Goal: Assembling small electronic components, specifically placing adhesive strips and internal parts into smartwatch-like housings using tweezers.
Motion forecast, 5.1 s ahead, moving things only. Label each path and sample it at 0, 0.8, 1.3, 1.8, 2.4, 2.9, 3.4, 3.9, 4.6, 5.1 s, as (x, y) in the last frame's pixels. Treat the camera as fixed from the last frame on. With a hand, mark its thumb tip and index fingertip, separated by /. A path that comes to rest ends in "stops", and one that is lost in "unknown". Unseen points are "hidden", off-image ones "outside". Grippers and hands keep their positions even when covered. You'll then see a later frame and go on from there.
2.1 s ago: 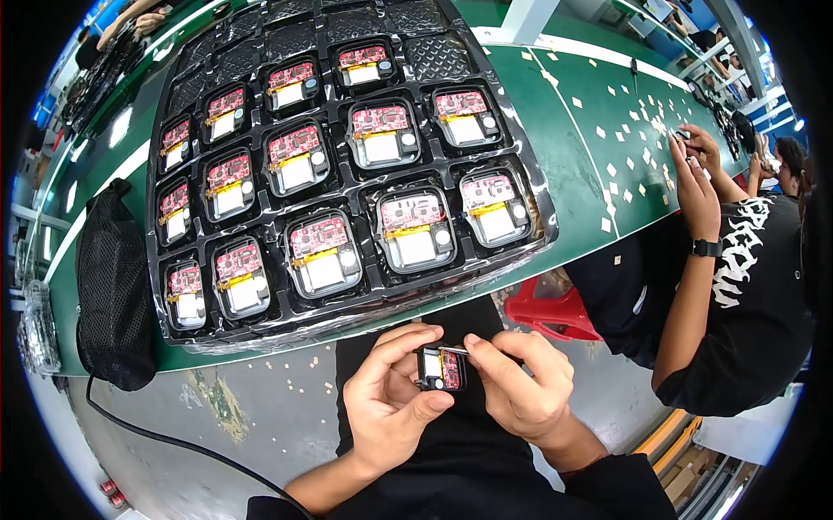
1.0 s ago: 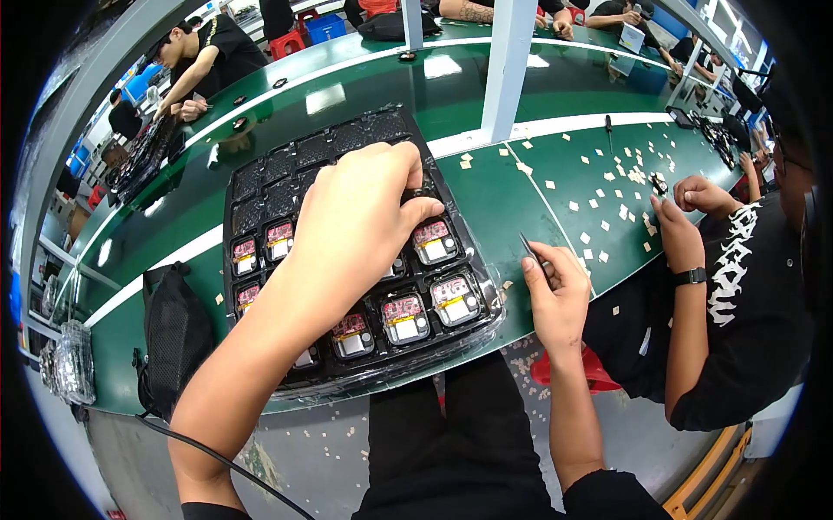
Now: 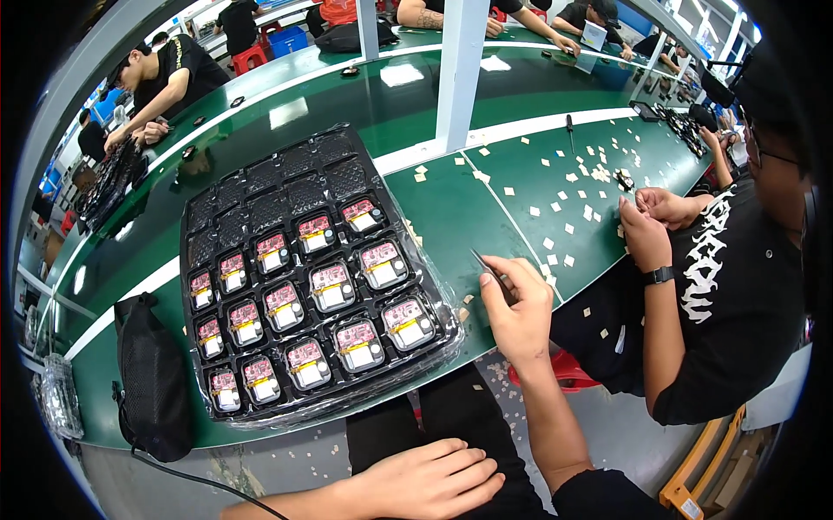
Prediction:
smartwatch housing with red circuit board: hidden hidden hidden hidden hidden hidden (537, 236) (537, 236) (509, 286) (399, 435)
metal tweezers: (492, 273) (497, 281) (484, 288) (482, 292) (504, 277) (520, 276) (504, 294) (501, 299) (528, 307) (445, 462)
left hand: (478, 490)/(494, 474) (433, 397)/(439, 398) (436, 400)/(441, 399) (437, 397)/(442, 398) (439, 396)/(443, 397) (437, 399)/(442, 398) (437, 398)/(441, 398) (436, 400)/(443, 397) (449, 430)/(454, 422) (413, 468)/(407, 407)
right hand: (487, 276)/(487, 260) (476, 301)/(485, 275) (469, 316)/(471, 277) (478, 301)/(475, 282) (487, 282)/(491, 275) (492, 275)/(496, 279) (483, 286)/(485, 285) (498, 298)/(492, 275) (512, 312)/(527, 290) (413, 467)/(426, 430)

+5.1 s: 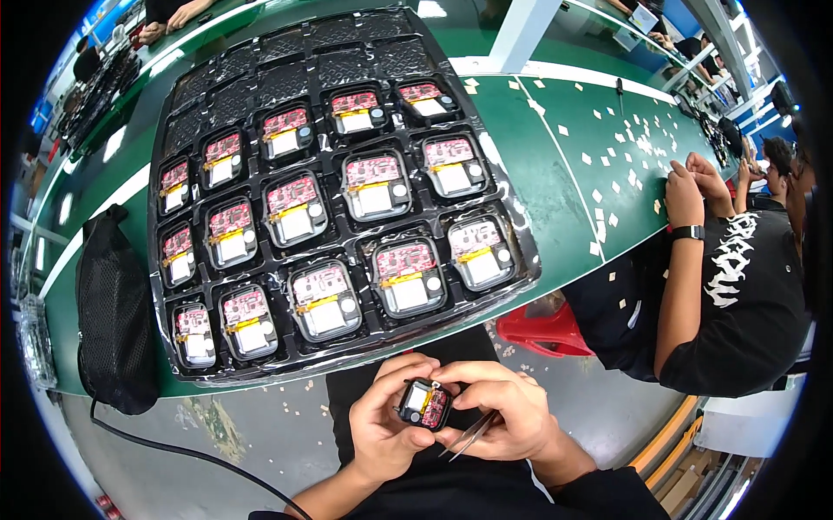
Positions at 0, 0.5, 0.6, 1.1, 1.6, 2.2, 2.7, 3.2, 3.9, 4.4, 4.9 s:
smartwatch housing with red circuit board: (426, 404) (397, 412) (398, 412) (403, 412) (404, 411) (401, 417) (292, 494) (164, 141) (187, 133) (186, 126) (180, 137)
metal tweezers: (471, 435) (430, 390) (430, 395) (435, 398) (432, 395) (428, 398) (556, 325) (542, 207) (537, 207) (538, 207) (530, 205)
left hand: (435, 445)/(424, 362) (414, 451)/(384, 376) (413, 455)/(383, 375) (429, 452)/(394, 378) (435, 449)/(395, 377) (425, 453)/(388, 377) outside/(255, 455) (186, 135)/(151, 135) (182, 147)/(180, 132) (185, 136)/(174, 141) (135, 208)/(142, 192)
right hand: (428, 438)/(453, 396) (443, 396)/(447, 383) (447, 399)/(447, 391) (438, 403)/(447, 389) (436, 398)/(447, 386) (433, 400)/(441, 393) (543, 334)/(560, 319) (542, 208)/(540, 200) (536, 215)/(537, 205) (537, 215)/(536, 206) (529, 217)/(529, 207)

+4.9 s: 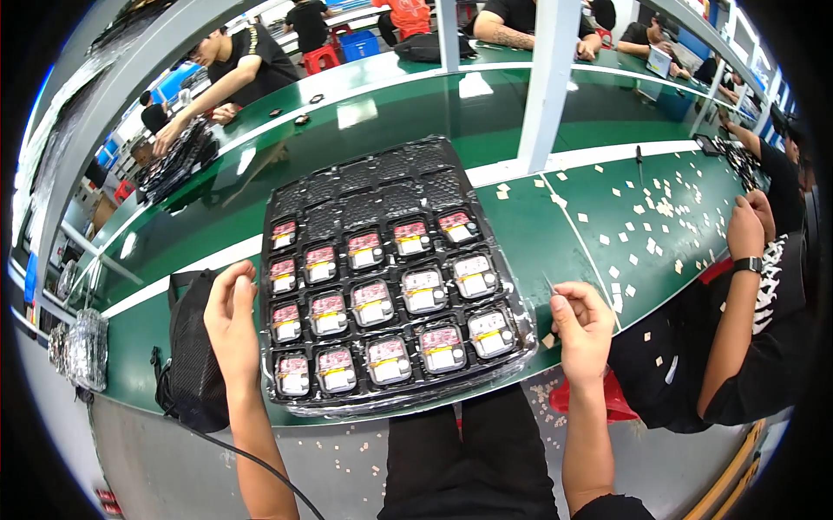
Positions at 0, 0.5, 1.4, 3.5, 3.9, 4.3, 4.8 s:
metal tweezers: (553, 289) (534, 295) (540, 304) stops
left hand: (242, 278)/(247, 266) (250, 348)/(270, 331) (272, 353)/(274, 330) stops
right hand: (552, 299)/(553, 291) (535, 302)/(539, 291) stops

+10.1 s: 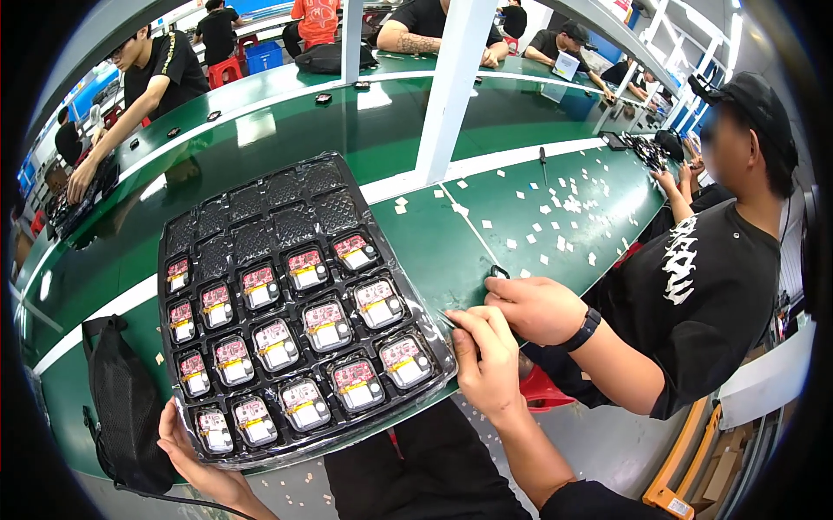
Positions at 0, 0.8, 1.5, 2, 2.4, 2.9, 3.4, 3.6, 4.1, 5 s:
smartwatch housing with red circuit board: (498, 273) (494, 292) (431, 462) (415, 484) (388, 468) (387, 466) (390, 465) (390, 466) (387, 469) (217, 461)
metal tweezers: (450, 322) (493, 300) (456, 498) (456, 508) (443, 468) (410, 454) (412, 453) (410, 454) (405, 457) (495, 287)
left hand: (156, 440)/(168, 401) (410, 501)/(401, 495) (429, 470)/(419, 441) (401, 488)/(407, 460) (387, 489)/(382, 442) (394, 489)/(376, 446) (395, 488)/(377, 445) (399, 487)/(378, 447) (395, 488)/(375, 447) (259, 492)/(187, 443)
right hand: (458, 330)/(455, 312) (484, 302)/(502, 283) (440, 476)/(454, 465) (424, 499)/(439, 477) (417, 487)/(428, 438) (423, 458)/(419, 446) (420, 458)/(420, 448) (421, 456)/(419, 447) (417, 460)/(414, 449) (498, 298)/(491, 288)

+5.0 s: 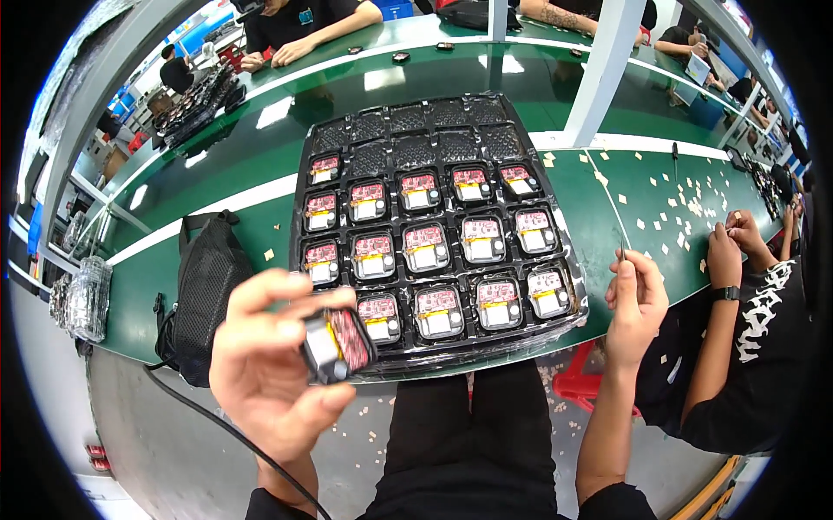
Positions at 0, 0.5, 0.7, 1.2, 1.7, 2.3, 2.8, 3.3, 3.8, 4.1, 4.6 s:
smartwatch housing with red circuit board: (336, 344) (363, 168) (370, 157) stops
metal tweezers: (622, 256) (594, 255) (594, 254) (584, 260) (583, 257) (583, 261) (574, 267) stops
black plastic compartment tray: (428, 217) (428, 217) (428, 217) (416, 219) (421, 219) (426, 220) (414, 219) stops
left hand: (362, 391)/(300, 323) (378, 172)/(367, 164) (365, 182)/(361, 160) (271, 289)/(280, 287) (305, 300)/(297, 290) (309, 302)/(302, 290) (283, 304)/(289, 287) (284, 318)/(268, 283) (284, 306)/(285, 281) (284, 302)/(288, 283) (289, 316)/(270, 285)
right hand: (623, 267)/(618, 256) (600, 261)/(595, 255) (596, 263)/(594, 257) (587, 268)/(589, 262) (586, 268)/(587, 262) (586, 268)/(587, 262) (575, 270)/(578, 261) (573, 272)/(576, 261) stops

